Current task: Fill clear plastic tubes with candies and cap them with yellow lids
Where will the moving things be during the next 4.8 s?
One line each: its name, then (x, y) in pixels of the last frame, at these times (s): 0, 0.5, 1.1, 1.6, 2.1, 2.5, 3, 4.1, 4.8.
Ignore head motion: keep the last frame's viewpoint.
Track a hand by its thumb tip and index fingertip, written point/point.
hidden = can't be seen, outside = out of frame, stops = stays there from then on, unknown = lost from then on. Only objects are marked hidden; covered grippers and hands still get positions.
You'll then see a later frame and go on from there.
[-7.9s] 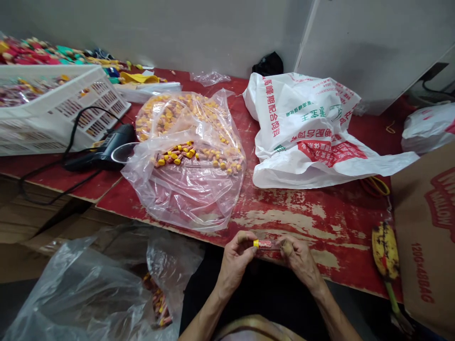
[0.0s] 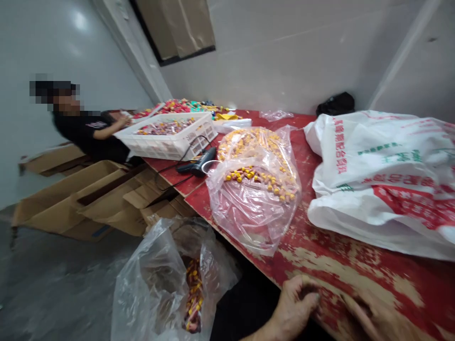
clear candy tube with yellow lid: hidden (336, 306) (339, 302) (341, 299) (343, 296) (338, 308) hidden (331, 299) (337, 295)
left hand: (321, 294)/(318, 289) (335, 310)/(334, 299) (319, 292)/(320, 288) (308, 283)/(310, 283) (325, 301)/(326, 295) (323, 299)/(328, 306) (311, 285)/(312, 286) (326, 300)/(324, 294) (315, 283)/(318, 281)
right hand: (345, 296)/(344, 306) (340, 294)/(335, 303) (347, 302)/(338, 297) (349, 303)/(350, 309) (350, 289)/(345, 294) (342, 308)/(334, 304) (375, 310)/(377, 315) (336, 301)/(326, 298) (372, 300)/(382, 319)

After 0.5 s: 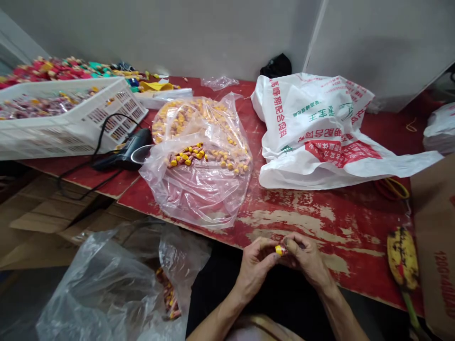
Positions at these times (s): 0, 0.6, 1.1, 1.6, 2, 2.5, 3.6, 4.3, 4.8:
clear candy tube with yellow lid: (282, 250) (285, 246) (286, 243) (288, 241) (284, 251) hidden (279, 247) (284, 241) (287, 238)
left hand: (281, 254)/(281, 246) (269, 245)/(271, 242) (262, 241)/(264, 240) (275, 250)/(275, 245) (273, 249)/(277, 253) (264, 242)/(265, 242) (275, 249)/(275, 245) (268, 239)/(271, 237) (268, 247)/(271, 239)
right hand: (285, 240)/(283, 247) (290, 244)/(285, 242) (294, 243)/(296, 246) (291, 234)/(290, 238) (287, 250)/(283, 248) (310, 240)/(311, 243) (282, 246)/(277, 246) (308, 234)/(315, 244) (291, 236)/(286, 238)

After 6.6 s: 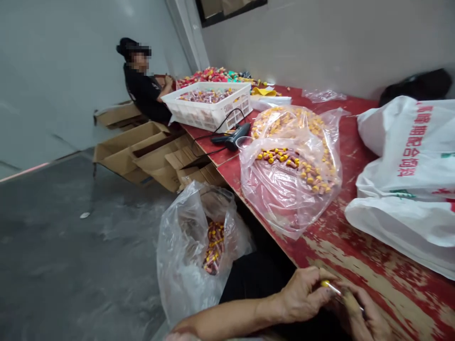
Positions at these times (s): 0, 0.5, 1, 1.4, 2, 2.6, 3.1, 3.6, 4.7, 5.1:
clear candy tube with yellow lid: (334, 290) (217, 228) hidden hidden hidden hidden hidden hidden hidden hidden
clear candy tube with yellow lid: hidden hidden hidden hidden hidden (293, 202) (292, 201) (288, 197) (360, 287) (353, 290)
left hand: (341, 297)/(343, 285) (223, 227)/(218, 225) (234, 208)/(233, 205) (303, 171)/(299, 171) (306, 181)/(302, 180) (291, 203)/(295, 202) (289, 204)/(294, 204) (289, 198)/(288, 194) (350, 283)/(349, 276) (346, 286)/(345, 280)
right hand: (342, 294)/(337, 288) (363, 289)/(360, 288) (356, 284)/(348, 279) (361, 279)/(345, 277) (362, 277)/(349, 277) unknown

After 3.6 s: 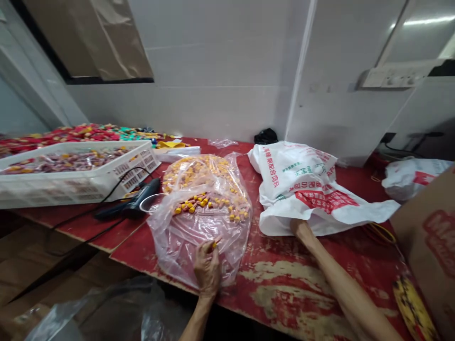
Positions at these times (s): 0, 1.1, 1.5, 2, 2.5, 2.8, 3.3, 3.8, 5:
clear candy tube with yellow lid: (214, 245) (285, 291) (284, 297) (283, 297) (283, 297) stops
left hand: (215, 246)/(214, 242) (278, 294)/(277, 288) (278, 300)/(277, 294) (277, 300)/(275, 294) (275, 301)/(272, 294) (275, 302)/(273, 296) (276, 302)/(273, 297) stops
right hand: (291, 217)/(293, 210) (288, 299)/(283, 290) (286, 302)/(284, 292) (293, 290)/(288, 285) (296, 291)/(303, 315) (298, 291)/(304, 313) (297, 298)/(293, 296) (302, 292)/(306, 319) (296, 303)/(293, 301)

